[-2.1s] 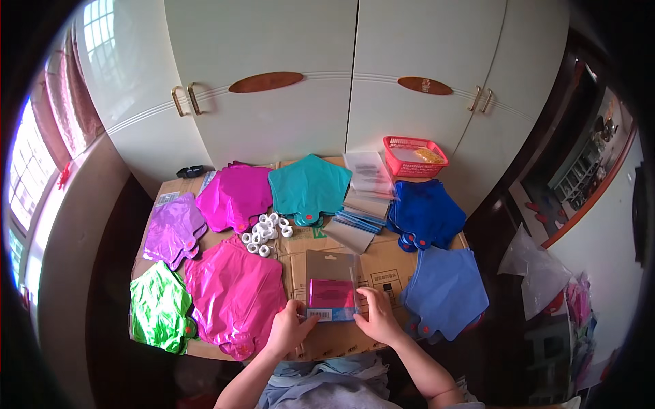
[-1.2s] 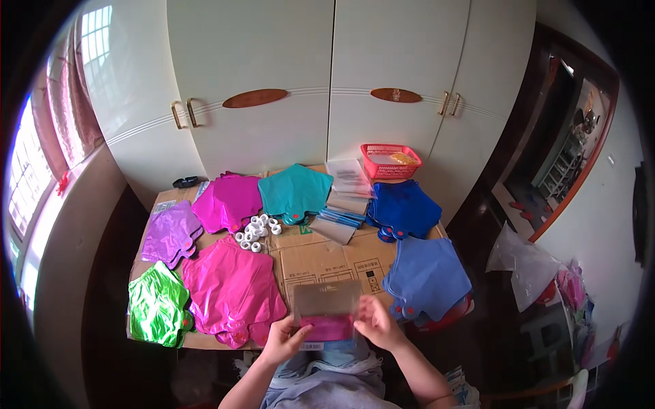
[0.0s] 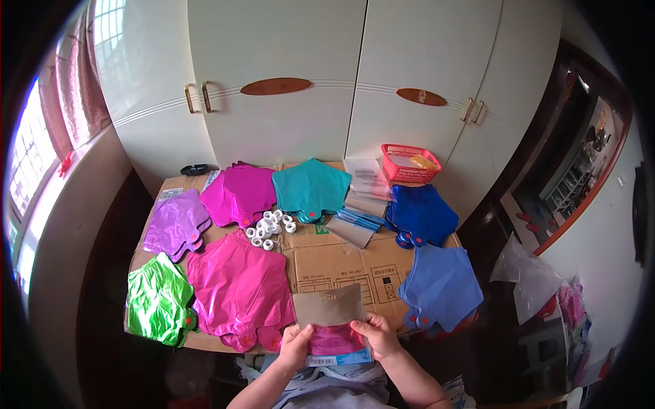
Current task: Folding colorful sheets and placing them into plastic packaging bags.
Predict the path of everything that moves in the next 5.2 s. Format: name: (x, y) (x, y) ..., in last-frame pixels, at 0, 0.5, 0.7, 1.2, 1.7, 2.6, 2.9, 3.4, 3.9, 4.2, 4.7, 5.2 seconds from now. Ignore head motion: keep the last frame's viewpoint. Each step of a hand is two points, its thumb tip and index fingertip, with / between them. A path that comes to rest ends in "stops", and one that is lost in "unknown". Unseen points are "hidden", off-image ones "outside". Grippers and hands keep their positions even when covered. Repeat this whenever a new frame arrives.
clear plastic package with folded pink foil and card: (332, 325) (520, 267) (491, 277) hidden hidden hidden hidden hidden hidden hidden hidden hidden
pink foil star sheet: (241, 286) (241, 286) (241, 286) (241, 286) (241, 286) (236, 285) (235, 283) (310, 215) (341, 286) (340, 299) (344, 292) (348, 274)
left hand: (308, 322)/(322, 320) (288, 338)/(293, 329) (272, 354)/(277, 344) (269, 374)/(270, 379) (218, 405)/(218, 405) (176, 378)/(168, 374) (220, 329)/(217, 317) (240, 328)/(226, 307) (294, 310)/(302, 287) (310, 314)/(319, 293) stops
right hand: (355, 323)/(347, 320) (531, 279)/(537, 276) (500, 283)/(500, 280) (470, 292)/(464, 288) (449, 295)/(448, 287) (227, 321)/(230, 316) (226, 322)/(233, 314) (354, 216)/(336, 206) (312, 331)/(313, 323) (337, 283)/(343, 271) (363, 236)/(365, 237) (411, 268)/(418, 259)

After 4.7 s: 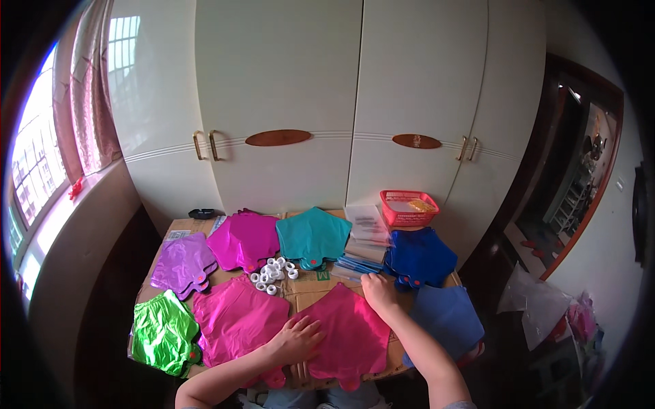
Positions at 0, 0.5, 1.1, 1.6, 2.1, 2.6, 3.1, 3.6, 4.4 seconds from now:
pink foil star sheet: (343, 333) (346, 317) stops
light blue foil star sheet: (447, 321) (447, 321) (446, 320) (450, 317) (480, 263) (453, 233) (423, 253) (423, 250) (493, 235)
dark blue foil star sheet: (421, 257) (421, 257) (421, 257) (421, 257) (421, 257) (421, 257) (421, 257) (396, 256) (504, 230)
left hand: (317, 352)/(324, 332) (314, 353)/(320, 334) (397, 343)/(407, 325) (401, 348)/(413, 334) (402, 348)/(410, 335) (402, 351)/(411, 337) (402, 351)/(410, 337) (398, 288)/(405, 262) (400, 282)/(401, 270)
right hand: (364, 281)/(366, 282) (410, 310)/(417, 300) (415, 336)/(420, 337) (471, 319)/(470, 319) (507, 217)/(509, 213) (432, 242)/(431, 241) (397, 275)/(401, 272) (404, 264)/(408, 264) (514, 222)/(514, 219)

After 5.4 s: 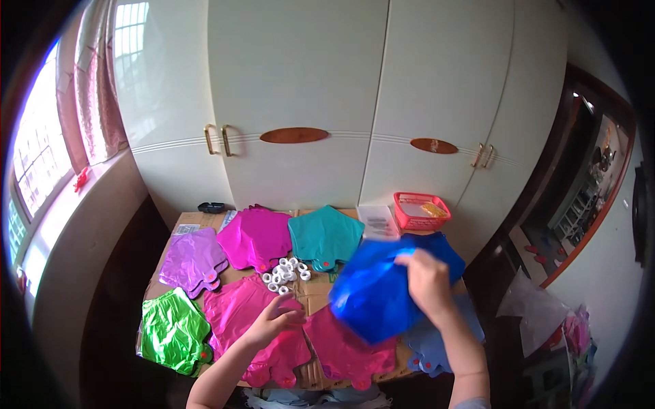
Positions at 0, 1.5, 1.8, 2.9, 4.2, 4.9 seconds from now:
light blue foil star sheet: hidden (327, 231) (327, 229) (276, 225) (299, 151) (199, 254)
dark blue foil star sheet: (377, 288) (283, 224) (285, 230) hidden hidden (156, 271)
teal foil star sheet: (325, 235) (325, 235) (310, 248) hidden (284, 151) hidden
magenta foil star sheet: (255, 237) (255, 237) (255, 237) (255, 237) (285, 189) hidden
left hand: (294, 314)/(293, 295) (297, 259)/(294, 249) (306, 261)/(305, 252) (239, 263)/(237, 259) (253, 271)/(252, 265) (185, 294)/(179, 284)
right hand: (408, 264)/(400, 257) (312, 259)/(314, 258) (312, 255)/(318, 253) (253, 246)/(256, 247) (273, 171)/(273, 165) (202, 289)/(205, 285)

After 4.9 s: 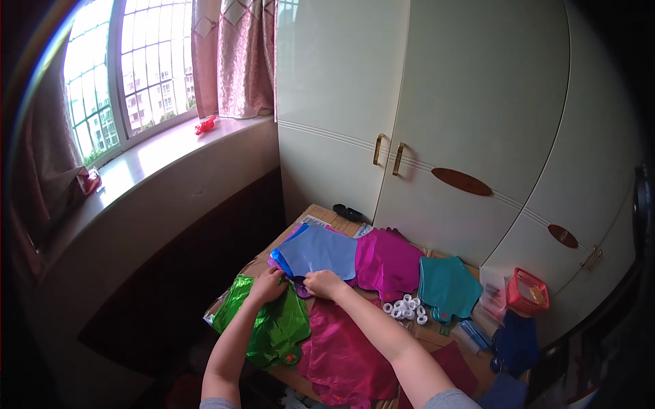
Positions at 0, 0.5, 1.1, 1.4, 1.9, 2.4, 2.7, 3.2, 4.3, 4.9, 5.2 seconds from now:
light blue foil star sheet: (319, 254) (320, 253) (315, 259) (311, 264) (266, 313) (266, 311) (273, 304) hidden (426, 387) (426, 385) (411, 394)
lilac foil star sheet: (301, 287) (290, 268) (389, 200) hidden hidden hidden hidden (381, 314) hidden hidden hidden
green foil star sheet: (268, 324) (268, 324) (268, 324) (268, 324) (268, 324) (255, 360) (247, 336) (403, 259) hidden (396, 390) hidden
left hand: (286, 285)/(283, 273) (298, 280)/(299, 275) (299, 275)/(300, 267) (269, 298)/(265, 281) (252, 301)/(251, 291) (247, 350)/(246, 349) (250, 346)/(249, 341) (250, 344)/(244, 329) (392, 403)/(404, 379) outside outside
right hand: (307, 288)/(312, 285) (308, 273)/(312, 271) (397, 212)/(397, 205) (302, 306)/(305, 307) (273, 358)/(275, 357) (267, 346)/(268, 341) (267, 337)/(268, 333) (443, 281)/(443, 277) (455, 400)/(474, 385) (456, 374)/(469, 359) (442, 392)/(458, 374)

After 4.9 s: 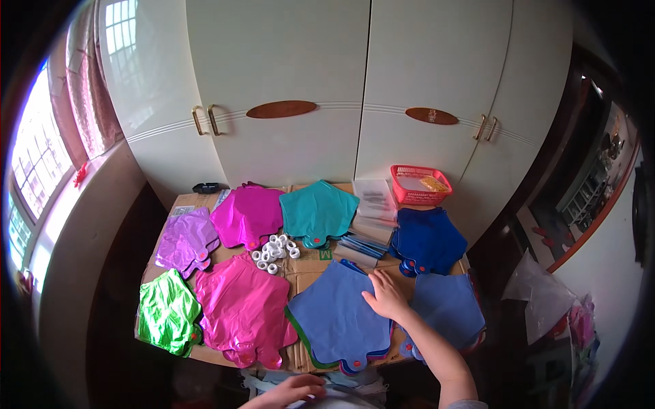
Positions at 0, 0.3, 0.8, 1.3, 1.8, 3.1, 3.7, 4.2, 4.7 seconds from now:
light blue foil star sheet: (340, 315) (328, 330) (342, 336) (335, 335) (333, 334) (342, 333) (336, 315) (335, 307) (335, 308)
left hand: (318, 389)/(322, 377) (341, 375)/(353, 376) (343, 381)/(345, 386) (332, 377)/(342, 375) (339, 379)/(346, 381) (343, 373)/(349, 374) (340, 354)/(340, 361) (338, 346)/(341, 351) (307, 316)/(295, 301)
right hand: (365, 293)/(372, 273) (357, 316)/(364, 292) (353, 297)/(362, 275) (345, 292)/(347, 277) (317, 280)/(323, 280) (344, 278)/(346, 279) (337, 268)/(340, 262) (324, 309)/(325, 293) (325, 310)/(325, 293)

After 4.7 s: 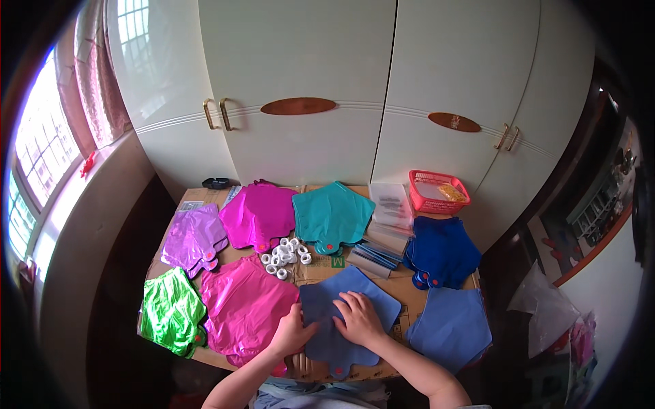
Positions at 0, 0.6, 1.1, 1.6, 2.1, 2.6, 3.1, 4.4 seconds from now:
pink foil star sheet: hidden (323, 304) (321, 301) (337, 302) hidden hidden hidden hidden
light blue foil star sheet: (346, 317) (355, 318) (354, 318) (359, 319) (352, 320) (343, 319) (336, 333) (342, 341)
left hand: (316, 324)/(305, 307) (319, 343)/(311, 327) (326, 330)/(319, 322) (337, 332)/(332, 326) (322, 321)/(315, 312) (311, 349)/(298, 343) (338, 387)/(349, 387) (336, 379)/(347, 385)
right hand: (336, 318)/(338, 301) (331, 325)/(334, 300) (331, 327)/(333, 300) (349, 304)/(348, 300) (340, 306)/(347, 301) (357, 296)/(365, 282) (357, 307)/(363, 289) (346, 283)/(351, 288)

